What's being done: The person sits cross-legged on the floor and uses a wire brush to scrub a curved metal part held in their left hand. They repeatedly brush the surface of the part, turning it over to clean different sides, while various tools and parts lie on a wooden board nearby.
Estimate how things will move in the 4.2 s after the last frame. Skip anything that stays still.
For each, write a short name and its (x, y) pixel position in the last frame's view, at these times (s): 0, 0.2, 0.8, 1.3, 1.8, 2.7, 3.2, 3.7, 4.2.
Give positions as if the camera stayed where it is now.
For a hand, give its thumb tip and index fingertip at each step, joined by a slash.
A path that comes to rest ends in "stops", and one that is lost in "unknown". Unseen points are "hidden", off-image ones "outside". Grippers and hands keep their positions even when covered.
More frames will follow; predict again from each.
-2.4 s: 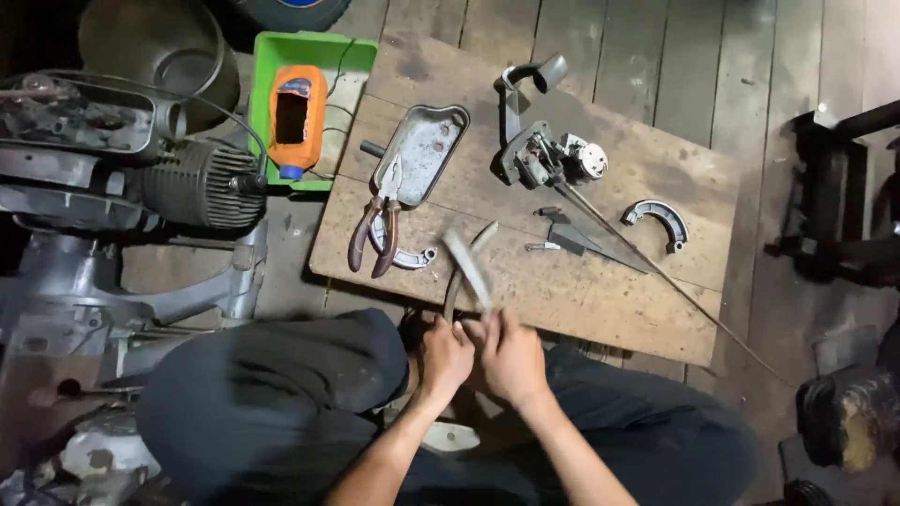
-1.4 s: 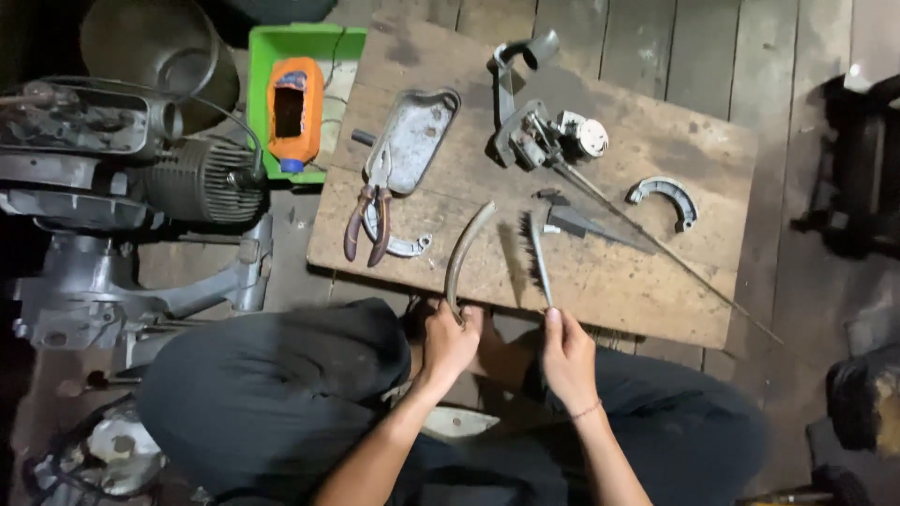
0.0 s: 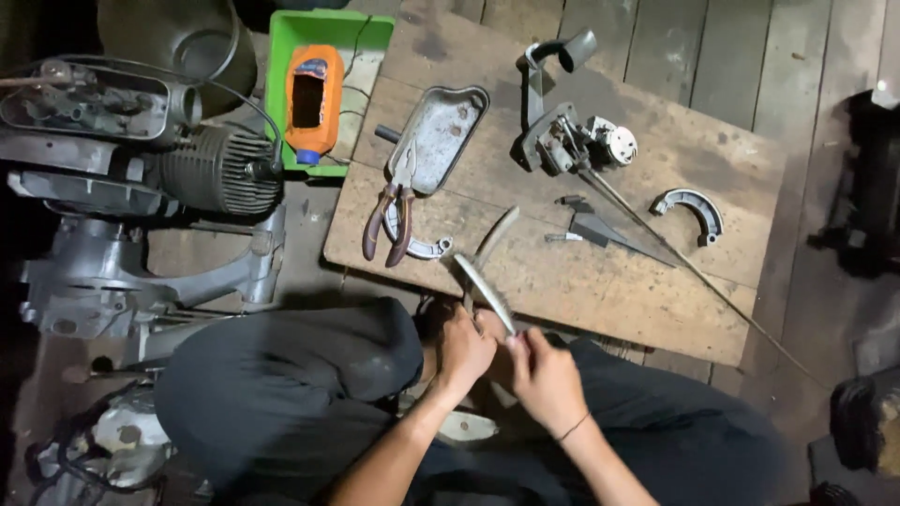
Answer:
wire brush with red handle: (496, 306) (507, 251) (521, 241) (526, 241) (514, 256) (499, 317) (501, 308) (513, 292) (533, 270)
left hand: (479, 320)/(463, 312) (478, 320)/(465, 315) (478, 320)/(466, 317) (480, 321)/(466, 316) (480, 322)/(464, 314) (488, 340)/(479, 330) (477, 321)/(463, 313) (474, 321)/(457, 313) (470, 320)/(450, 310)
right hand: (510, 343)/(521, 352) (514, 287)/(519, 292) (526, 270)/(528, 286) (532, 271)/(536, 289) (528, 292)/(533, 305) (513, 356)/(523, 360) (512, 344)/(524, 353) (527, 332)/(538, 344) (542, 311)/(548, 325)

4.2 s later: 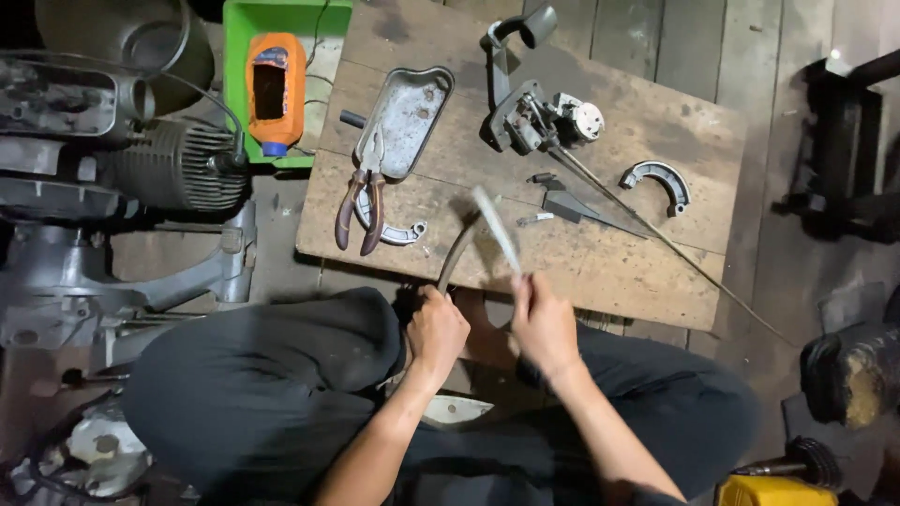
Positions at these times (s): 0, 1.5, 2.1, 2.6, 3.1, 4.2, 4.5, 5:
wire brush with red handle: (503, 243) (511, 228) (507, 234) (509, 234) (513, 221) (522, 268) (486, 289) (491, 280)
left hand: (447, 300)/(427, 291) (439, 298)/(424, 294) (438, 301)/(422, 294) (439, 301)/(417, 292) (438, 301)/(418, 292) (446, 291)/(438, 295) (444, 281)/(453, 285) (440, 283)/(449, 289)
right hand: (514, 282)/(522, 297) (516, 259)/(527, 271) (513, 268)/(521, 280) (514, 266)/(518, 281) (522, 251)/(527, 266) (533, 310)/(528, 325) (496, 326)/(505, 338) (503, 320)/(510, 333)

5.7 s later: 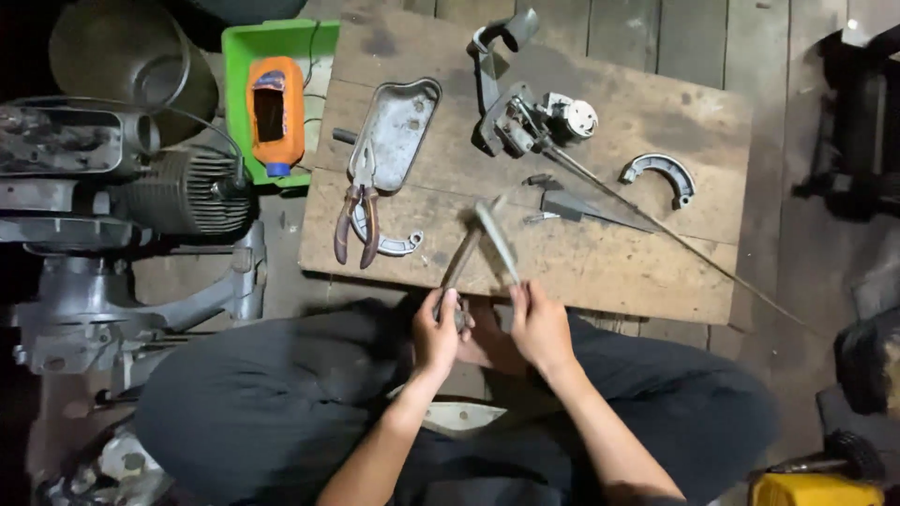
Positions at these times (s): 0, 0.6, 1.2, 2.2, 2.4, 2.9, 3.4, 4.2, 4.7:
wire brush with red handle: (503, 254) (514, 235) (520, 198) (513, 222) (519, 231) (480, 270) (504, 216) (506, 270) (508, 241)
left hand: (451, 290)/(461, 300) (450, 292)/(458, 306) (449, 290)/(458, 301) (455, 290)/(457, 290) (445, 287)/(452, 291) (444, 279)/(454, 287) (440, 285)/(442, 281) (453, 292)/(455, 302) (456, 291)/(456, 301)
right hand: (514, 288)/(518, 304) (522, 266)/(529, 283) (530, 235)/(531, 257) (521, 254)/(522, 267) (530, 264)/(524, 284) (501, 309)/(500, 323) (515, 254)/(521, 281) (519, 309)/(514, 321) (519, 278)/(516, 294)

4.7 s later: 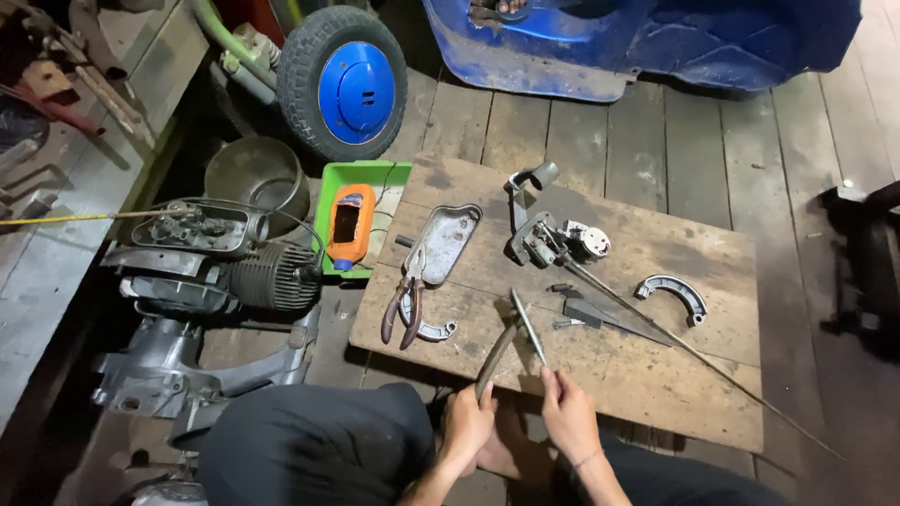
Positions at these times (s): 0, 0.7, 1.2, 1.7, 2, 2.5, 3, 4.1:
wire brush with red handle: (536, 343) (523, 369) (531, 369) (542, 360) (544, 329) (527, 352) (528, 368) (515, 374)
right hand: (546, 377)/(544, 394) (536, 411)/(535, 419) (541, 411)/(538, 419) (552, 402)/(547, 406) (550, 361)/(546, 366) (536, 391)/(535, 404) (534, 408)/(531, 410) (524, 413)/(522, 419)

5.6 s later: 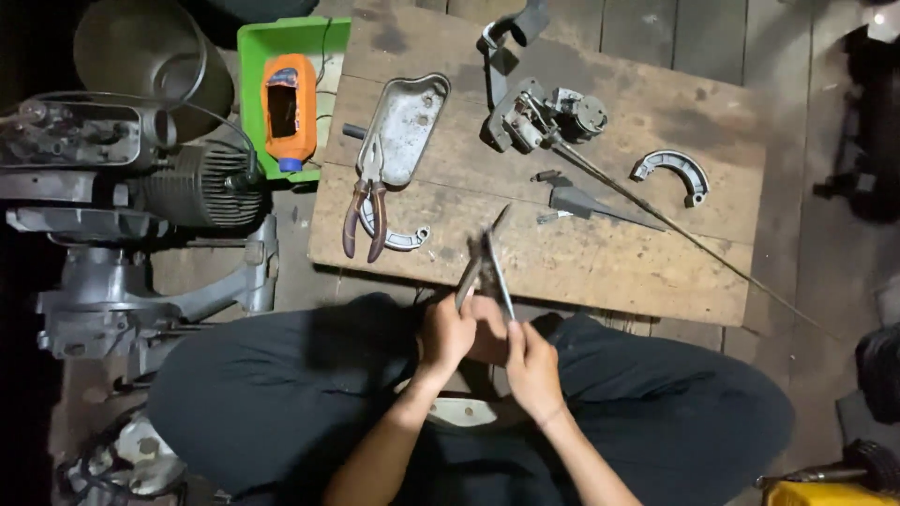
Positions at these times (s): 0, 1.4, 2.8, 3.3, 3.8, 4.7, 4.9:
wire brush with red handle: (503, 291) (503, 286) (500, 289) (499, 287) (503, 269) (639, 230) (634, 231)
left hand: (467, 298)/(469, 314) (463, 292)/(462, 320) (464, 295)/(465, 323) (465, 298)/(467, 323) (464, 298)/(467, 323) (470, 347)/(441, 363) (476, 347)/(449, 367)
right hand: (513, 328)/(506, 344) (516, 319)/(516, 339) (513, 323)/(519, 346) (513, 325)/(514, 347) (515, 304)/(513, 323) (665, 270)/(612, 303) (660, 270)/(606, 303)

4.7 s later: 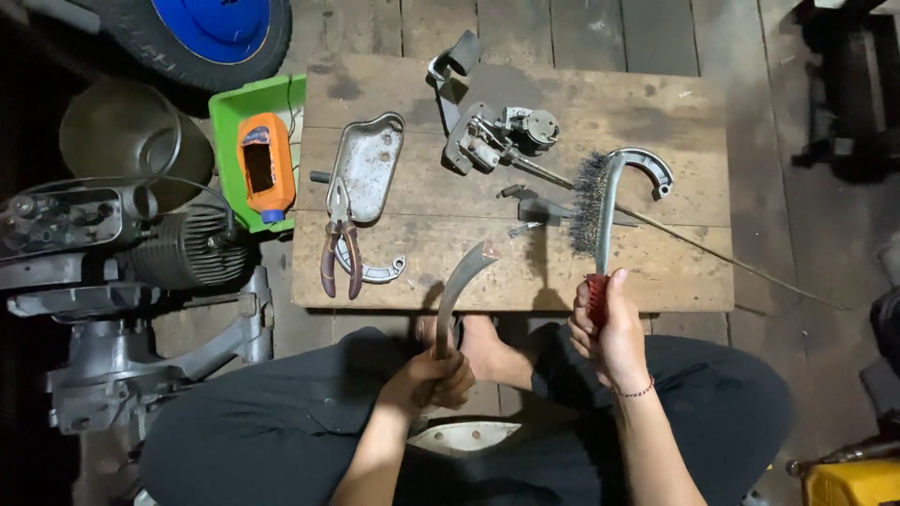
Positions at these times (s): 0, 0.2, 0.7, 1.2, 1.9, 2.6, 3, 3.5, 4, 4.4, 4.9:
wire brush with red handle: (602, 232) (597, 233) (555, 252) (534, 258) (563, 204) (375, 364) (521, 269) (486, 288) (471, 267) (456, 245) (455, 270)
curved metal lever: (449, 299) (454, 301) (430, 280) (445, 286) (487, 306) (456, 276) (448, 302) (445, 295) (447, 297) (449, 290) (446, 298)
left hand: (458, 362)/(432, 381) (463, 362)/(440, 384) (447, 308)/(440, 340) (472, 314)/(479, 333) (507, 350)/(509, 358) (441, 334)/(426, 295) (437, 310)/(437, 342) (443, 311)/(449, 340) (447, 315)/(460, 332) (448, 316)/(458, 327) (447, 322)/(457, 340)
right hand: (631, 267)/(587, 305) (626, 268)/(581, 306) (583, 278)/(547, 314) (559, 288)/(527, 322) (503, 263)/(533, 268) (426, 334)/(431, 337) (514, 319)/(534, 326) (499, 325)/(495, 328) (475, 300)/(480, 310) (463, 284)/(474, 301) (466, 300)/(472, 318)

